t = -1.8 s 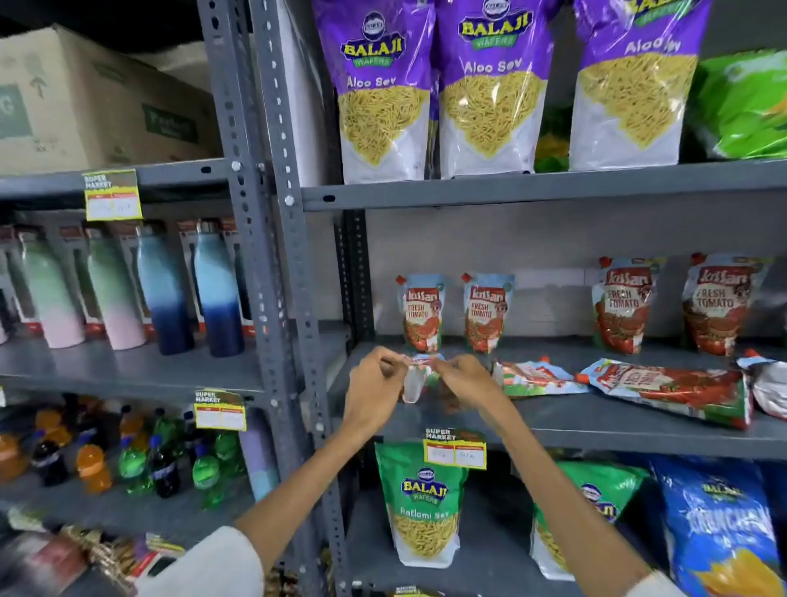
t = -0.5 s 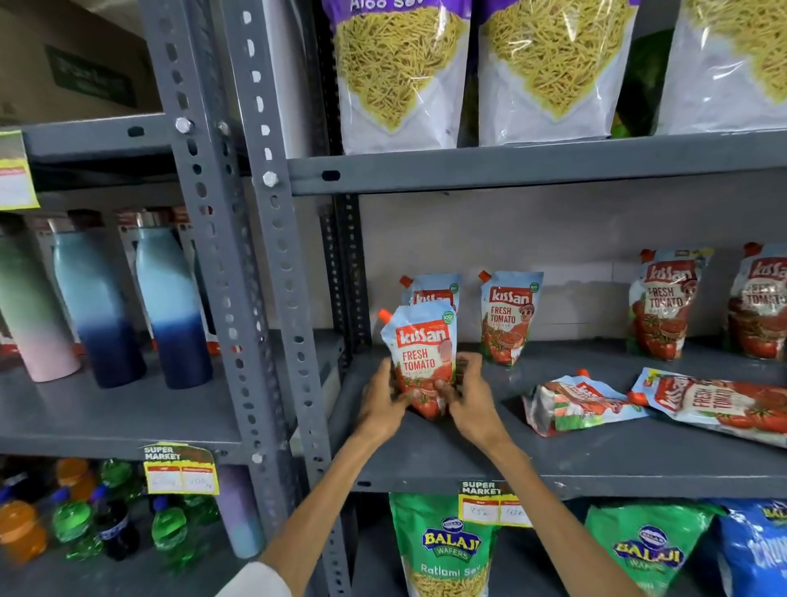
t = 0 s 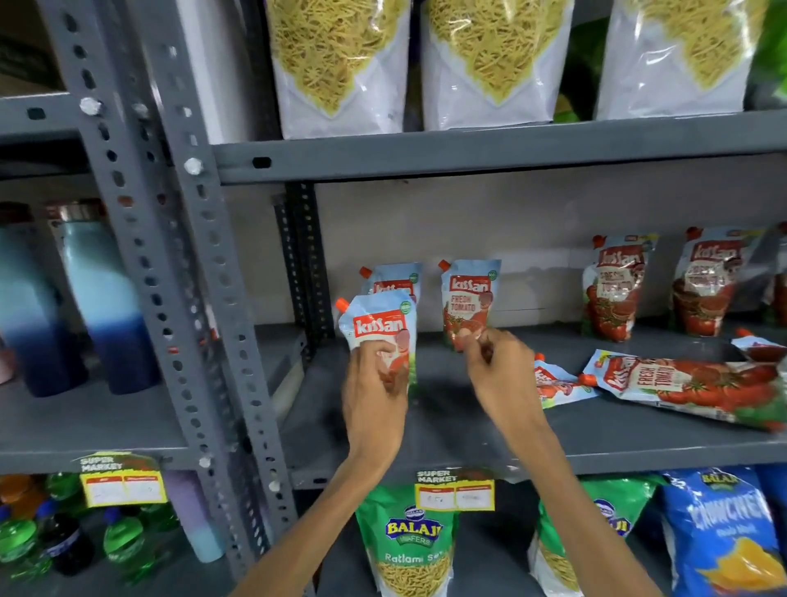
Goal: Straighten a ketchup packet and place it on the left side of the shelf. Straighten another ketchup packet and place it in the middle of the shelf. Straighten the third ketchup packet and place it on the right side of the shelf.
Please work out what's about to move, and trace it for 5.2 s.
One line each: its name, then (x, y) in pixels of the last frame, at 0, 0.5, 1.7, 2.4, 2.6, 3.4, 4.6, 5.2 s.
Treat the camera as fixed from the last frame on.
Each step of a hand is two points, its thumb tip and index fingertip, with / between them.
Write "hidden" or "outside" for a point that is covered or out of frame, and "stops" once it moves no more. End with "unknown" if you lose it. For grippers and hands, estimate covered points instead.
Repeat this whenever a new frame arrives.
small Kissan ketchup pouch: (556, 385) (524, 388) (473, 331) (465, 340) stops
large Kissan ketchup pouch: (691, 384) (691, 384) (691, 384) (688, 387) (693, 384) (685, 321) (697, 319) (697, 319)
large Kissan ketchup pouch: (765, 350) (765, 350) (765, 350) (765, 350) (765, 350) (765, 350) outside (758, 317)
left hand: (405, 367)/(388, 351) (526, 377)/(508, 381) (522, 370)/(467, 349) (669, 349)/(703, 367) (716, 371)/(718, 377) (680, 348)/(644, 315) outside outside/(751, 310)
right hand: (466, 335)/(474, 359) (537, 371)/(543, 401) (526, 353)/(527, 344) (675, 361)/(673, 357) (692, 369)/(673, 368) (722, 331)/(717, 317) outside outside

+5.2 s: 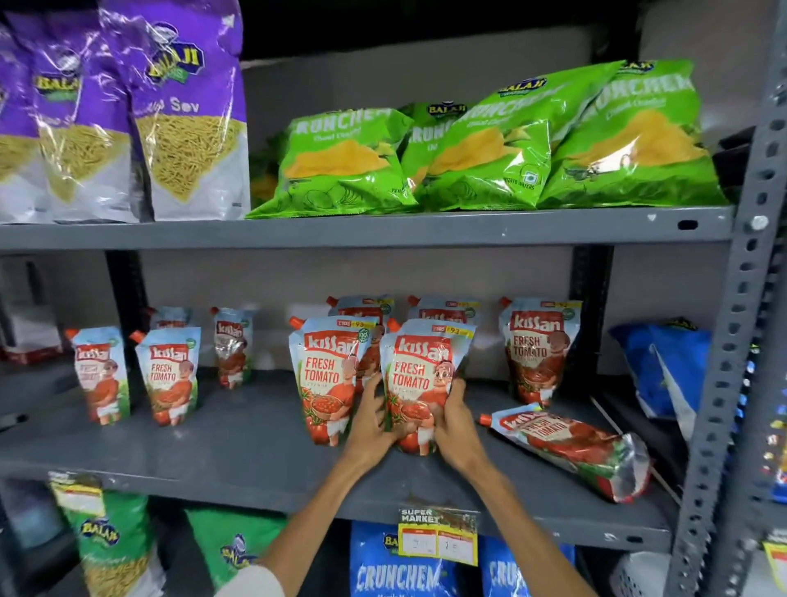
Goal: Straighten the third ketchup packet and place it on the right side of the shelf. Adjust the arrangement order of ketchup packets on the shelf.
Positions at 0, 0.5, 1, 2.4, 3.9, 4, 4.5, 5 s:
large Kissan ketchup pouch: (421, 384) (422, 378) (422, 385) (422, 385) (426, 374) (422, 380) (435, 389) (442, 385)
large Kissan ketchup pouch: (573, 448) (573, 448) (558, 450) (536, 396) (566, 393) stops
left hand: (422, 431)/(389, 376) (465, 429)/(435, 397) (585, 446)/(576, 461) (546, 452)/(518, 413) (450, 408)/(439, 391) (423, 406)/(405, 386) (422, 421)/(401, 391) (432, 418)/(411, 392)
right hand: (423, 404)/(445, 381) (481, 412)/(478, 402) (580, 429)/(584, 429) (553, 434)/(564, 417) (448, 407)/(462, 380) (430, 402)/(446, 381) (441, 411)/(447, 393) (451, 408)/(455, 389)

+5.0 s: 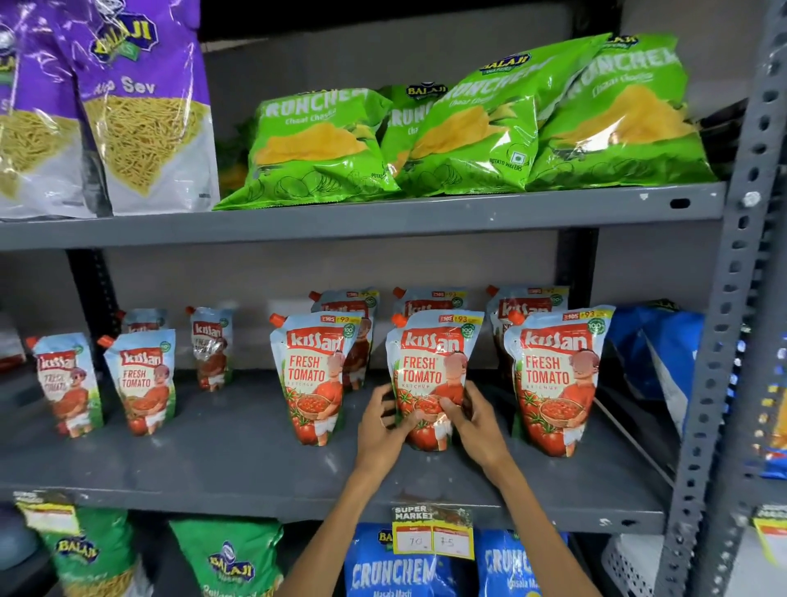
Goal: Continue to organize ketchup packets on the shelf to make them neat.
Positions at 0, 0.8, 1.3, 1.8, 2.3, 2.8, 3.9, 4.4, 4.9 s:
small Kissan ketchup pouch: (66, 384) (66, 384) (66, 384) (66, 384) (66, 384) (66, 384) (66, 384) (69, 379) (85, 375)
small Kissan ketchup pouch: (143, 380) (143, 380) (143, 380) (143, 380) (143, 380) (146, 379) (160, 380) stops
large Kissan ketchup pouch: (314, 377) (311, 376) (327, 380) (332, 376) stops
left hand: (423, 412)/(400, 386) (294, 412)/(266, 390) (317, 431)/(299, 403) (322, 424)/(304, 400) (253, 411)/(241, 384) (129, 403)/(119, 375) (123, 411)/(122, 388) (56, 417)/(45, 390) (74, 409)/(67, 396)
right hand: (441, 401)/(445, 381) (302, 409)/(344, 374) (327, 412)/(339, 392) (327, 407)/(360, 385) (257, 398)/(277, 382) (139, 407)/(178, 381) (127, 405)/(179, 381) (45, 419)/(78, 391) (67, 417)/(87, 399)

